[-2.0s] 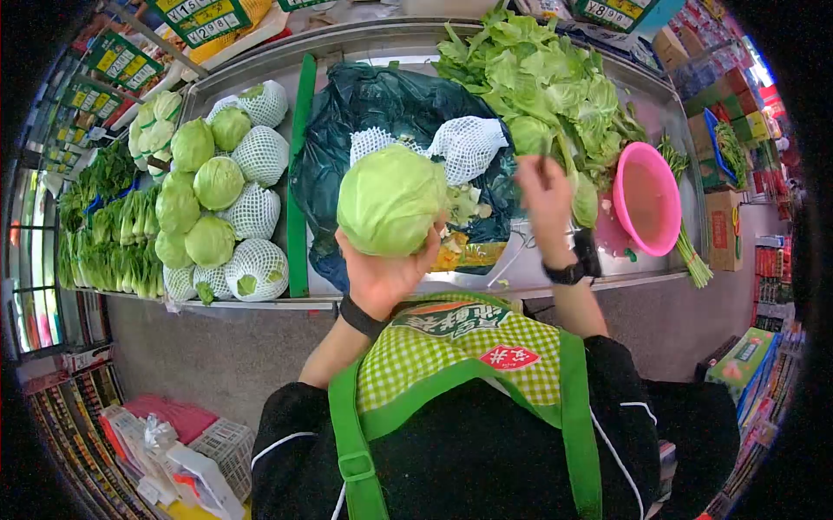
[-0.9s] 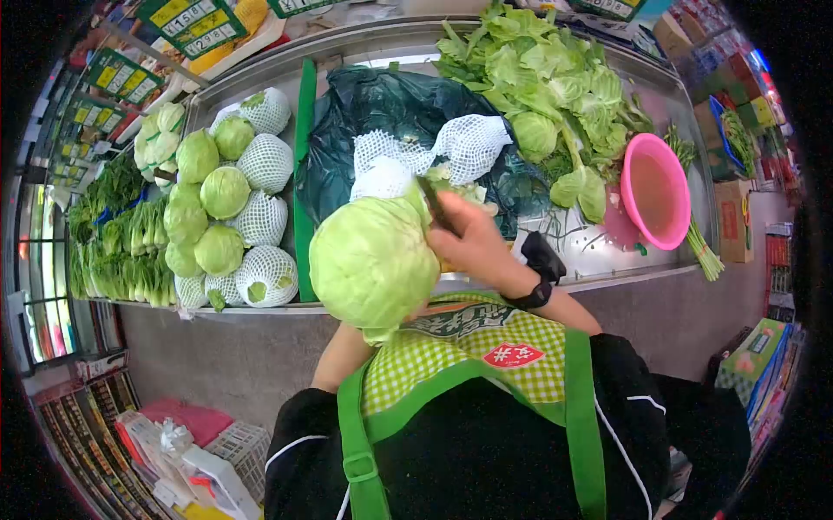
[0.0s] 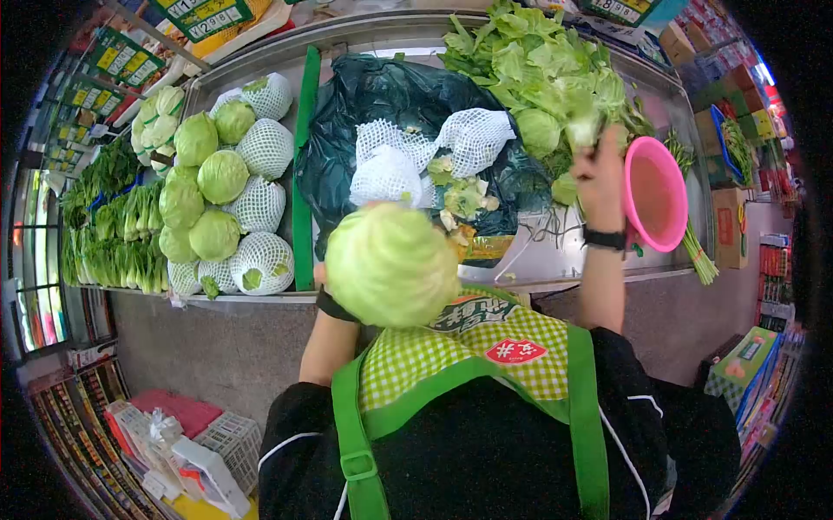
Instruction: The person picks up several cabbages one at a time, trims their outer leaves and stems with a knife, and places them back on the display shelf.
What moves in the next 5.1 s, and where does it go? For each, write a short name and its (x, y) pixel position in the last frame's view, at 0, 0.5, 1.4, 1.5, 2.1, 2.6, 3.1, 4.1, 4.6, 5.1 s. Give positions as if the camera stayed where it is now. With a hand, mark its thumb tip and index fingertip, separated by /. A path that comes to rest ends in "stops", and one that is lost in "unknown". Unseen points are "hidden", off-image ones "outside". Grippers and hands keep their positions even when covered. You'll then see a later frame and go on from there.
pale green cabbage: (391, 265) (445, 223) (257, 263) (240, 270) (125, 196) (164, 165) (166, 164) (124, 261) (159, 203) (169, 197)
small black-handled knife: (473, 177) (485, 170) (482, 221) (482, 224) (429, 208) (425, 198) (420, 202) (416, 241) (285, 254) (313, 275)
left hand: (318, 250)/(369, 203) (451, 254)/(419, 178) (231, 275)/(245, 256) (209, 280)/(226, 260) (101, 198)/(116, 191) (141, 152)/(153, 159) (169, 162)/(147, 152) (116, 260)/(104, 262) (157, 209)/(139, 202) (169, 197)/(154, 187)
right hand: (609, 128)/(590, 137) (489, 182)/(460, 181) (477, 212)/(470, 219) (474, 214)/(469, 220) (420, 197)/(417, 203) (420, 186)/(419, 191) (414, 186)/(412, 192) (407, 223)/(409, 229) (281, 256)/(283, 259) (310, 258)/(309, 261)

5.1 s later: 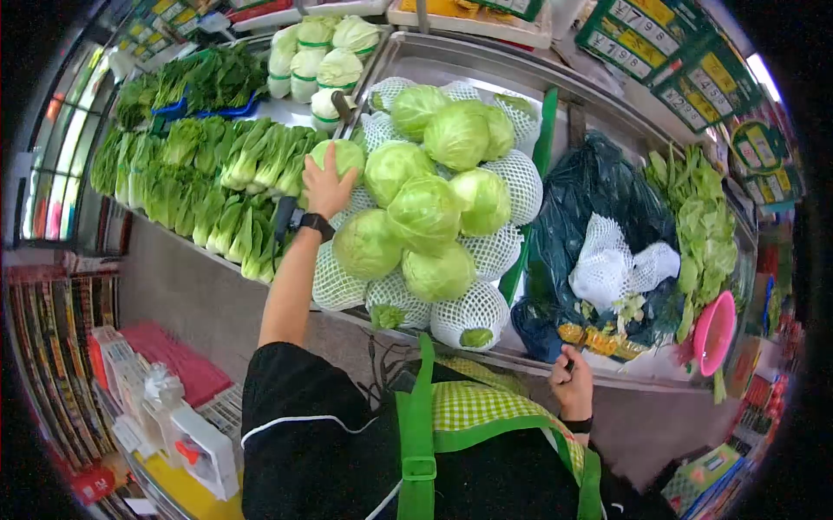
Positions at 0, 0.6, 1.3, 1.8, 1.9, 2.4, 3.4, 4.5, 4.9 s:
pale green cabbage: (336, 165) (345, 168) (359, 173) stops
small green cabbage: (686, 274) (686, 274) (693, 278) (690, 284) (698, 296) (697, 340) (681, 353) (657, 374) (658, 371)
small black-handled knife: (570, 364) (687, 363) hidden hidden hidden hidden (683, 371) (693, 366) (687, 353)
left hand: (353, 172)/(329, 144) (429, 252)/(413, 230) (579, 385)/(574, 373) (619, 377)/(613, 362) (621, 378)/(616, 363) (681, 326)/(676, 318) (660, 338)/(664, 325) (645, 378)/(641, 348) (646, 379)/(643, 343)
right hand: (571, 348)/(566, 349) (680, 357)/(677, 358) (696, 274)/(683, 277) (698, 289)/(689, 290) (709, 305)/(698, 304) (708, 340)/(688, 328) (677, 364)/(685, 361) (682, 366)/(679, 367) (676, 350)/(674, 348)

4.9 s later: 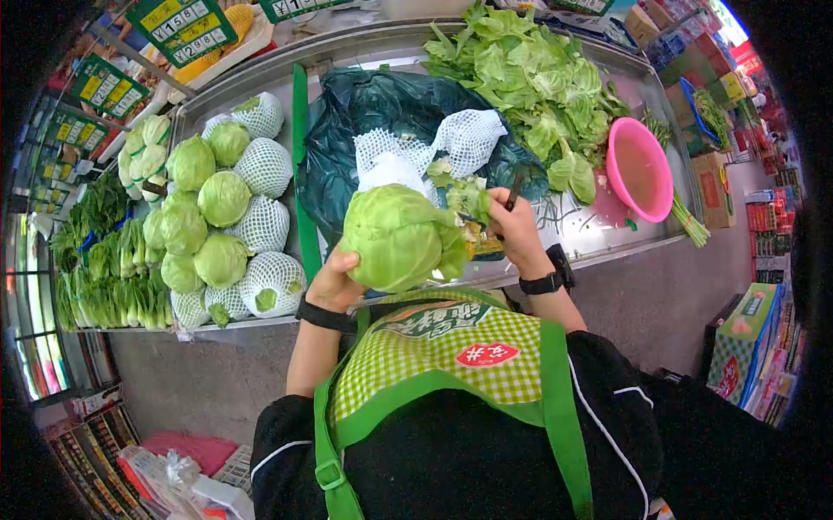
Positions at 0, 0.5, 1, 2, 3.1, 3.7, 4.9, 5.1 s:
small green cabbage: (393, 238) (401, 241) (408, 248) (412, 237) (400, 249) (405, 268) (418, 274) (388, 264)
small black-handled knife: (513, 195) (478, 226) (459, 265) (531, 209) hidden (444, 252) (459, 219) (470, 214)
broad pale cabbage leaf: hidden hidden (427, 226) (480, 160) (573, 168) stops
left hand: (355, 257)/(382, 219) (383, 258)/(376, 210) (394, 263)/(386, 215) (326, 225)/(405, 214) (370, 289)/(377, 191) (393, 294)/(380, 219) (410, 311)/(397, 228) (379, 305)/(357, 226)
right hand: (484, 201)/(482, 201) (450, 233)/(446, 213) (442, 242)/(448, 231) (479, 191)/(473, 179) (593, 217)/(603, 213) (463, 258)/(454, 250) (442, 227)/(450, 208) (459, 221)/(465, 212)

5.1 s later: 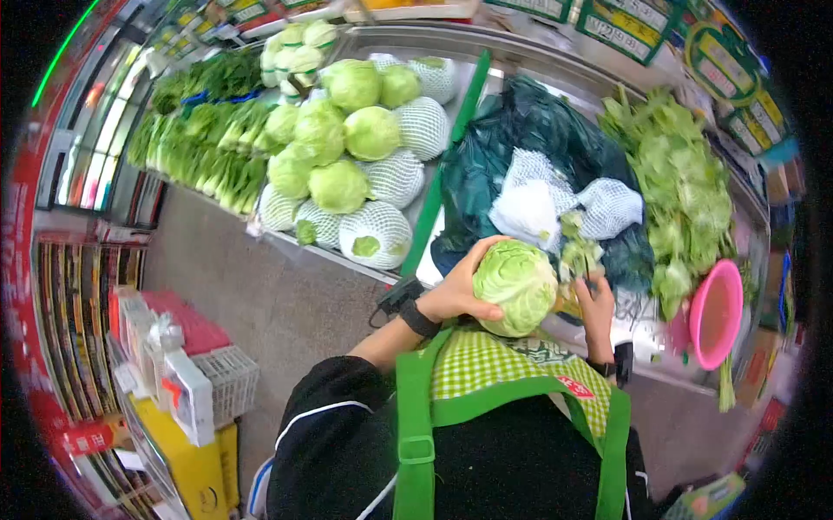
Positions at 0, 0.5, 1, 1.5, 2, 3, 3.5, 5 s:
small green cabbage: (513, 286) (275, 161) (262, 132) (273, 127) stops
large green cabbage: (432, 78) (432, 78) (432, 78) (432, 78) (432, 78) (434, 78) (453, 62) (462, 157)
small black-handled knife: (588, 279) (563, 274) (532, 249) (501, 228) hidden hidden hidden (567, 218)
white foam net sleeve: (435, 82) (435, 82) (435, 82) (435, 82) (435, 82) (435, 84) (446, 64) (514, 207)
left hand: (499, 321)/(509, 240) (287, 172)/(244, 141) (285, 129)/(251, 100) (278, 121)/(248, 124) (254, 113)/(242, 124) (443, 69)/(420, 68) (430, 48)/(432, 40) (437, 159)/(470, 154)
right hand: (577, 281)/(584, 274) (557, 282)/(559, 295) (527, 260)/(525, 265) (499, 240)/(499, 244) (601, 197)/(606, 208) (453, 68)/(449, 82) (473, 67)/(455, 70) (556, 219)/(545, 224)

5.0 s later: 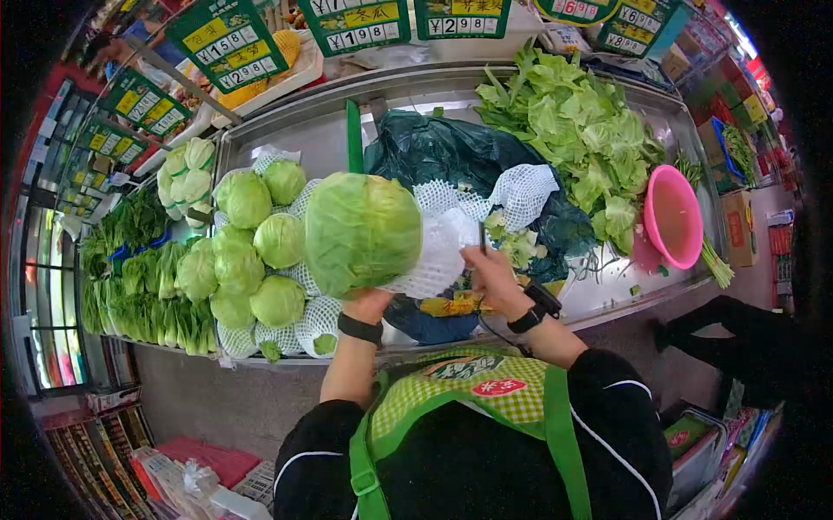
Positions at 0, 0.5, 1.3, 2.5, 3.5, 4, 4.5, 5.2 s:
large green cabbage: (363, 234) (508, 246) (500, 284) (470, 301) (499, 280) (482, 268) (468, 283) (464, 312)
small black-handled knife: (482, 239) (512, 246) (577, 263) hidden hidden (541, 332) (600, 204) hidden
white foam net sleeve: (429, 253) (475, 298) (540, 337) stops
dark green cabbage leaf: hidden hidden (531, 310) (553, 238) (639, 196) stops
large veined cabbage leaf: hidden hidden hidden hidden hidden (547, 313) (548, 231) (586, 248)
left hand: (342, 251)/(368, 231) (461, 299)/(458, 247) (452, 271)/(486, 257) (417, 293)/(458, 271) (420, 306)/(472, 246) (418, 283)/(481, 252) (414, 299)/(474, 270) (420, 306)/(464, 275)
right hand: (471, 247)/(464, 255) (556, 229)/(520, 220) (542, 295)/(551, 238) (505, 254)/(507, 238) (537, 316)/(562, 240) (525, 298)/(538, 297) (579, 200)/(575, 218) (525, 242)/(510, 233)

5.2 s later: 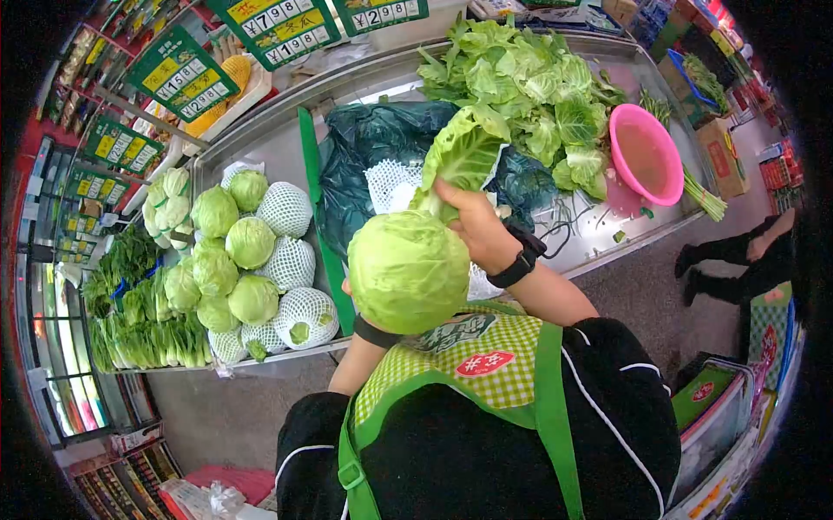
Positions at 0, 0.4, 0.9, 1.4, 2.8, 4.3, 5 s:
large green cabbage: (407, 272) (393, 282) (390, 211) (385, 201) (389, 242) (391, 267) (378, 261)
small black-handled knife: hidden hidden (525, 185) (481, 192) (495, 216) (425, 157) (450, 269)
large veined cabbage leaf: (462, 153) (536, 151) (565, 101) stops
left hand: (354, 268)/(398, 234) (383, 252)/(406, 232) (326, 248)/(383, 194) (334, 251)/(328, 183) (318, 244)/(368, 207) (447, 294)/(425, 240) (423, 273)/(404, 230)
right hand: (438, 182)/(424, 179) (511, 154)/(502, 156) (484, 195)/(473, 164) (450, 201)/(457, 204) (446, 237)/(437, 219) (409, 172)/(418, 183) (431, 262)/(420, 255)

